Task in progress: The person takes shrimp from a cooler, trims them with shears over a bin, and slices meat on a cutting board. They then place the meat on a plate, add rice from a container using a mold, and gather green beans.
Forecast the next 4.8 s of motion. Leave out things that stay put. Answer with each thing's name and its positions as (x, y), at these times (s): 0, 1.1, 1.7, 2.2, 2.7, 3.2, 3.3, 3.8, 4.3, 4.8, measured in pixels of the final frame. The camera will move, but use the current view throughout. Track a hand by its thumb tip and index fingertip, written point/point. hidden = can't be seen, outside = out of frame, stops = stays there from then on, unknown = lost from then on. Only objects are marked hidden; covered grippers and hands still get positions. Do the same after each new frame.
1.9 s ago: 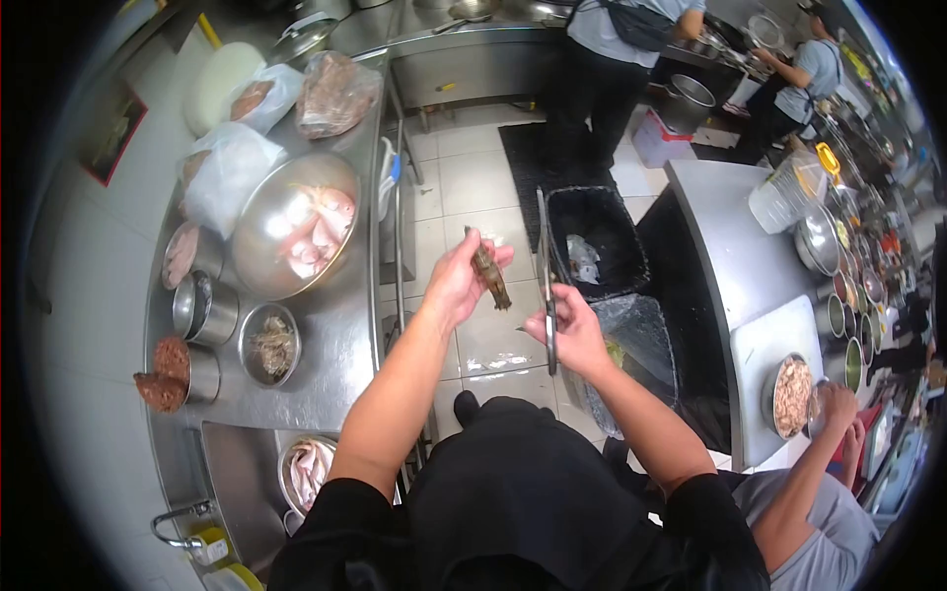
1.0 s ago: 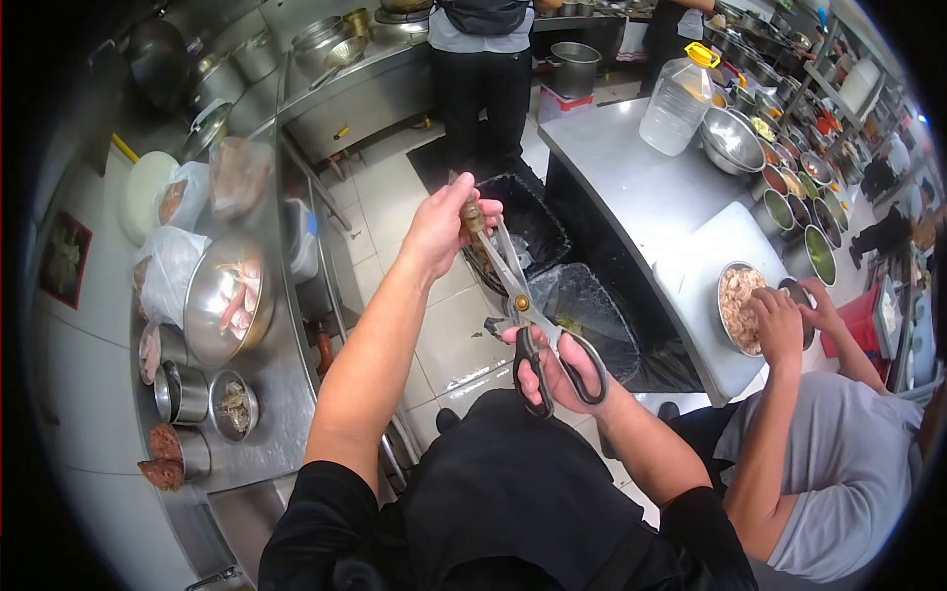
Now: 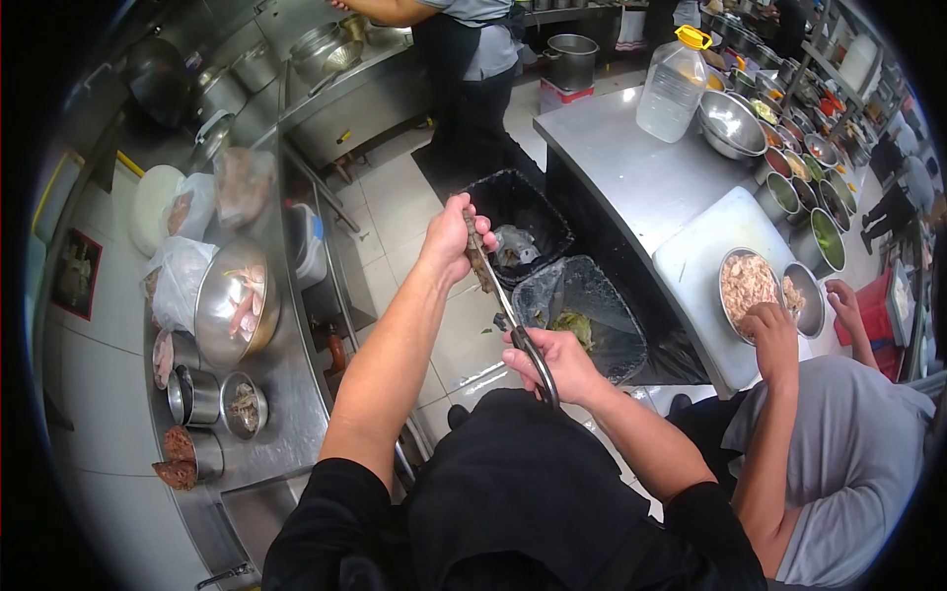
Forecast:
black-handled kitchen shears: (507, 312) (495, 351) (489, 511) (521, 588) outside outside outside outside outside outside
raw whole shrimp: (476, 248) (467, 288) (474, 400) (474, 509) (434, 575) outside outside (470, 581) (510, 553) (441, 499)
left hand: (465, 194)/(471, 210) (436, 236)/(457, 258) (417, 399)/(443, 413) (426, 542)/(451, 541) outside outside outside outside (490, 590)/(514, 589) (392, 532)/(422, 532)
right hand: (505, 362)/(506, 341) (493, 398)/(495, 372) (487, 545)/(490, 518) outside/(525, 586) outside outside outside outside outside outside/(486, 590)

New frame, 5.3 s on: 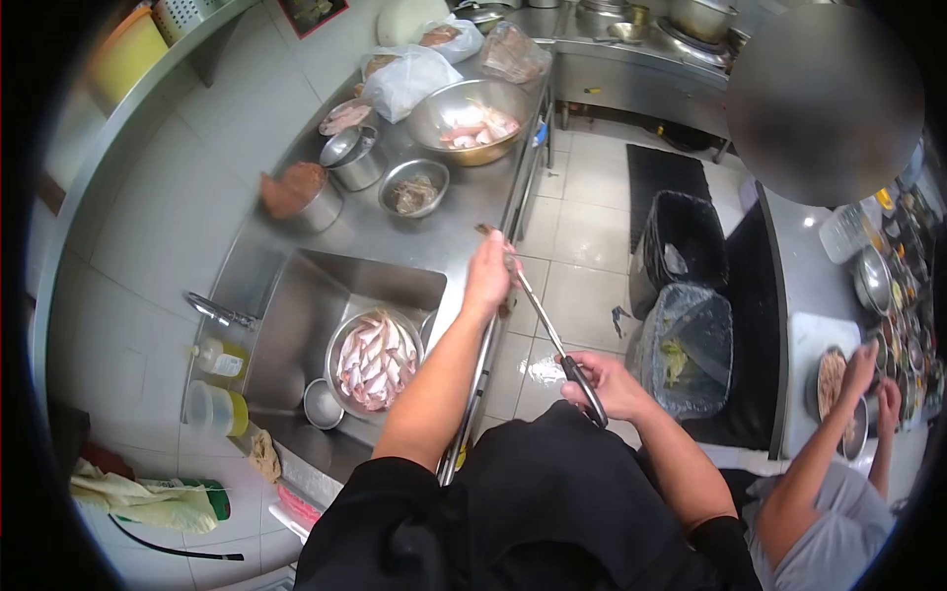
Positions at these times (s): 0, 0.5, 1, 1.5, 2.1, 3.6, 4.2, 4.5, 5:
black-handled kitchen shears: (558, 346) (575, 232) (571, 205) (618, 158) (702, 214) (737, 319) (733, 331) (767, 300) (749, 266)
raw whole shrimp: (503, 269) (422, 200) (452, 253) stops
raw whole shrimp: hidden hidden (424, 196) (571, 162) (711, 228) (733, 270) (734, 282) (732, 321) (731, 280)
left hand: (494, 232)/(510, 251) (423, 158)/(416, 177) (417, 181)/(420, 179) (558, 164)/(563, 148) (702, 231)/(702, 242) (742, 271)/(735, 272) (730, 287)/(731, 275) (725, 313)/(729, 312) (727, 278)/(719, 281)
right hand: (559, 389)/(560, 362) (575, 253)/(574, 251) (569, 215)/(569, 222) (592, 175)/(600, 166) (703, 254)/(719, 227) (725, 326)/(722, 329) (719, 338)/(725, 339) (750, 312)/(757, 303) (738, 281)/(748, 280)

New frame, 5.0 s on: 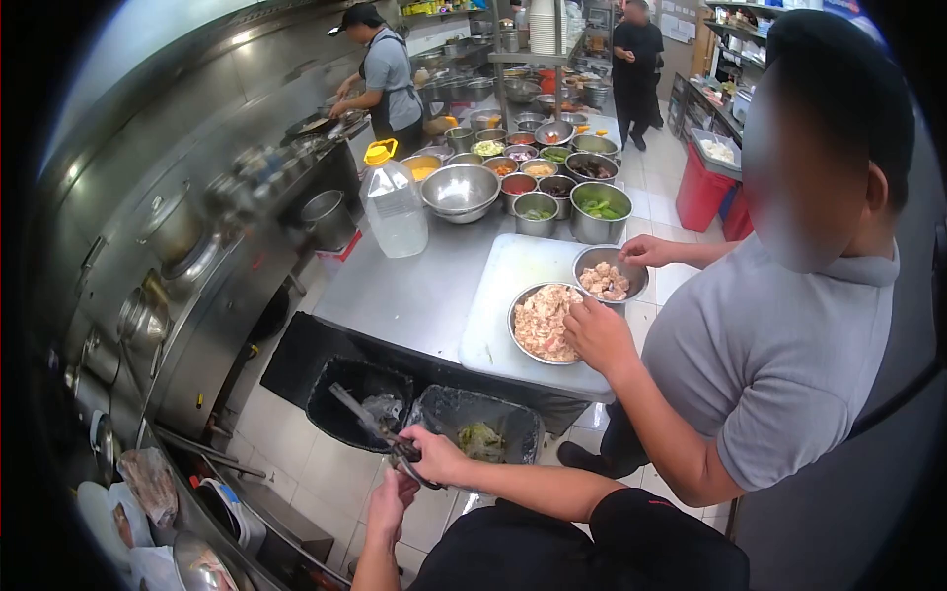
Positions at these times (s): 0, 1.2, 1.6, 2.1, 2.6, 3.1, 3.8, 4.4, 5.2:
black-handled kitchen shears: (388, 437) (359, 480) (353, 480) (360, 482) (356, 476) (364, 483) (352, 463) (360, 462) (358, 467)
raw whole shrimp: (400, 464) (307, 423) (303, 422) (326, 444) (331, 449) (331, 449) (344, 444) (343, 443) (331, 432)
left hand: (395, 472)/(399, 467) (265, 413)/(283, 413) (265, 419)/(282, 418) (270, 411)/(288, 421) (277, 412)/(301, 423) (276, 413)/(298, 421) (284, 411)/(308, 419) (287, 409)/(312, 418) (295, 422)/(314, 424)
right hand: (401, 464)/(403, 439) (384, 495)/(365, 496) (386, 479)/(359, 500) (378, 514)/(367, 494) (361, 500)/(364, 490) (376, 511)/(366, 491) (355, 486)/(359, 478) (363, 490)/(364, 475) (366, 492)/(365, 484)

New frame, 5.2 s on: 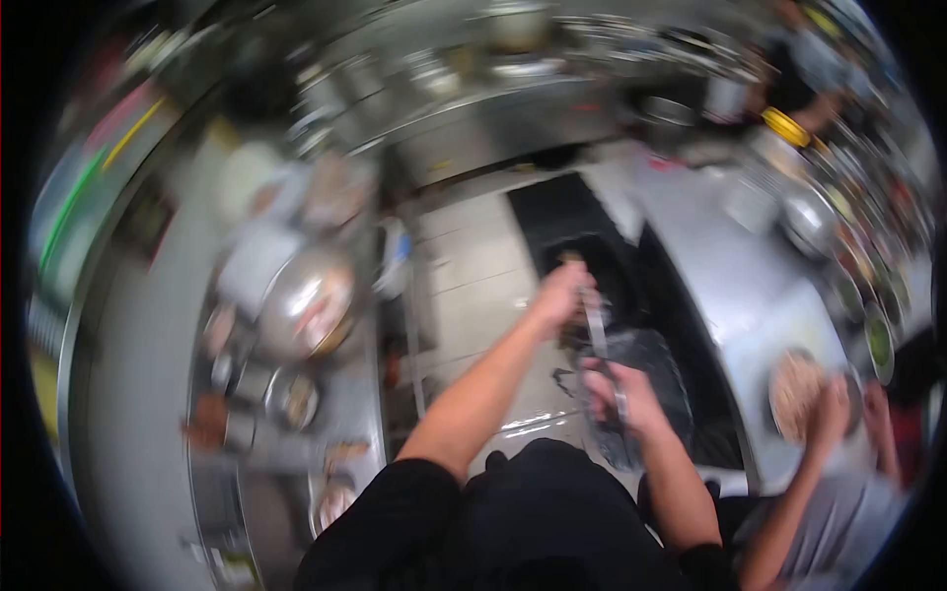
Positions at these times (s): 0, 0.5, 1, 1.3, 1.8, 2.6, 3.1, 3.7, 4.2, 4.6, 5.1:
black-handled kitchen shears: (599, 352) (452, 380) (438, 387) (460, 386) (522, 322) (657, 413) (589, 391) (608, 395) (623, 390) (646, 340) (618, 331)
raw whole shrimp: (574, 293) (348, 371) (348, 419) stops
raw whole shrimp: hidden hidden hidden (301, 402) (407, 306) (524, 302) (576, 339) (571, 336) (590, 344) (629, 367) (616, 357)
left hand: (576, 264)/(587, 280) (342, 374)/(350, 383) (288, 412)/(289, 409) (298, 411)/(292, 407) (408, 304)/(409, 306) (533, 302)/(525, 301) (583, 322)/(579, 339) (570, 345)/(562, 335) (580, 355)/(578, 341) (618, 383)/(621, 361) (609, 336)/(622, 355)
right hand: (587, 378)/(583, 367) (457, 409)/(461, 392) (435, 403)/(445, 398) (457, 406)/(466, 398) (494, 363)/(510, 332) (633, 428)/(658, 420) (583, 421)/(575, 405) (592, 422)/(599, 404) (605, 409)/(608, 402) (624, 381)/(638, 348) (619, 368)/(637, 338)

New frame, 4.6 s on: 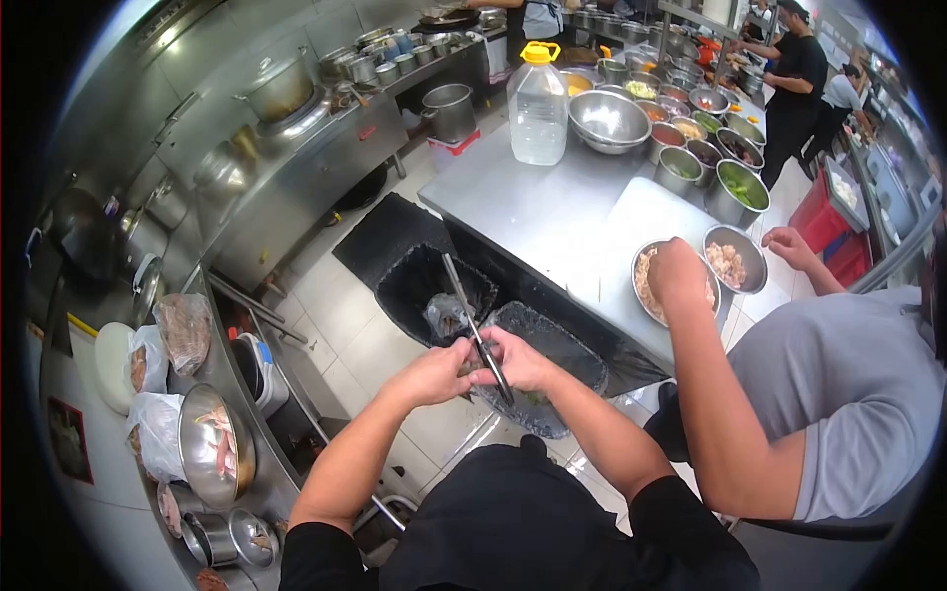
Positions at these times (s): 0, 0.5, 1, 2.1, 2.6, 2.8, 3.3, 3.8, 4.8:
black-handled kitchen shears: (475, 329) (443, 336) (437, 337) (478, 353) (466, 369) (462, 367) (460, 366) (453, 366) (445, 354)
raw whole shrimp: (473, 362) (458, 360) (454, 361) (416, 274) (412, 290) (415, 290) (420, 301) (415, 296) (417, 310)
left hand: (470, 382)/(463, 360) (439, 345)/(465, 353) (440, 333)/(456, 329) (395, 250)/(414, 253) (406, 260)/(414, 267) (405, 262)/(416, 270) (404, 268)/(412, 276) (388, 259)/(401, 271) (391, 272)/(405, 283)
right hand: (473, 377)/(475, 339) (466, 367)/(464, 333) (465, 365)/(454, 330) (517, 369)/(468, 383) (471, 406)/(467, 387) (463, 406)/(462, 385) (457, 401)/(460, 386) (455, 415)/(457, 386) (444, 389)/(446, 367)

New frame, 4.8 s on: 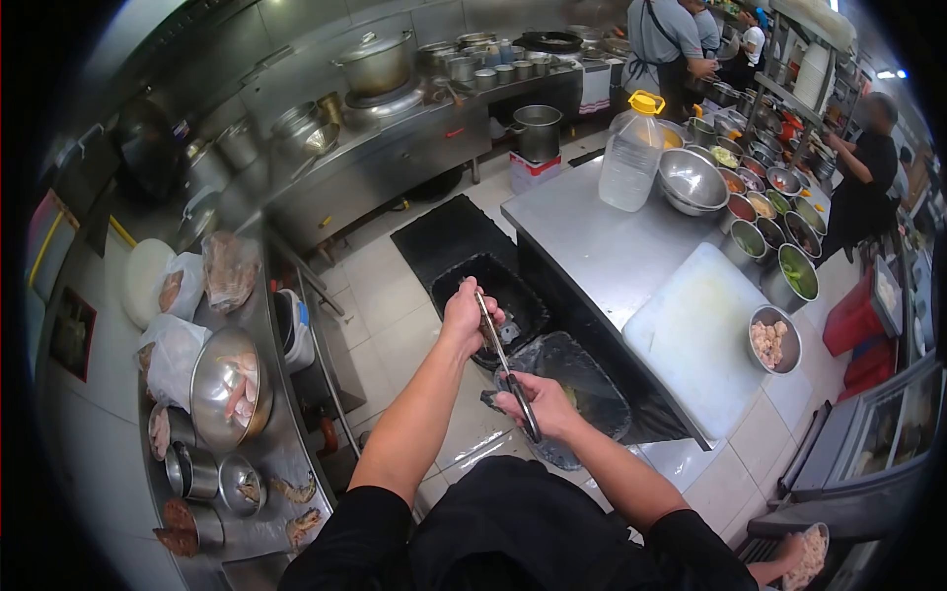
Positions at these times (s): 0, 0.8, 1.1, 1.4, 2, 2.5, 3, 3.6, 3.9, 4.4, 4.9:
black-handled kitchen shears: (505, 366) (510, 366) (514, 367) (513, 362) (372, 438) (351, 442) (398, 441) (443, 399) (473, 366) (524, 337) (541, 356)
raw whole shrimp: (484, 318) (489, 317) (488, 317) (486, 314) (324, 391) (285, 506) (285, 506) (285, 506) (285, 506) hidden hidden
raw whole shrimp: (247, 488) (247, 488) (247, 488) (247, 488) (247, 488) (247, 488) (254, 480) (232, 486) (230, 404) (482, 361) (499, 360)
left hand: (471, 277)/(482, 291) (477, 276)/(488, 290) (473, 270)/(489, 285) (472, 274)/(489, 289) (304, 383)/(322, 390) (245, 489)/(248, 494) (260, 477)/(256, 477) (231, 482)/(219, 471) (235, 422)/(225, 405) (478, 358)/(482, 361) (506, 343)/(505, 350)
right hand: (497, 398)/(500, 378) (500, 395)/(502, 383) (507, 398)/(508, 379) (507, 392)/(507, 379) (386, 470)/(385, 456) (360, 470)/(361, 451) (390, 462)/(401, 439) (438, 429)/(449, 405) (458, 398)/(470, 374) (493, 363)/(506, 342) (520, 381)/(532, 363)

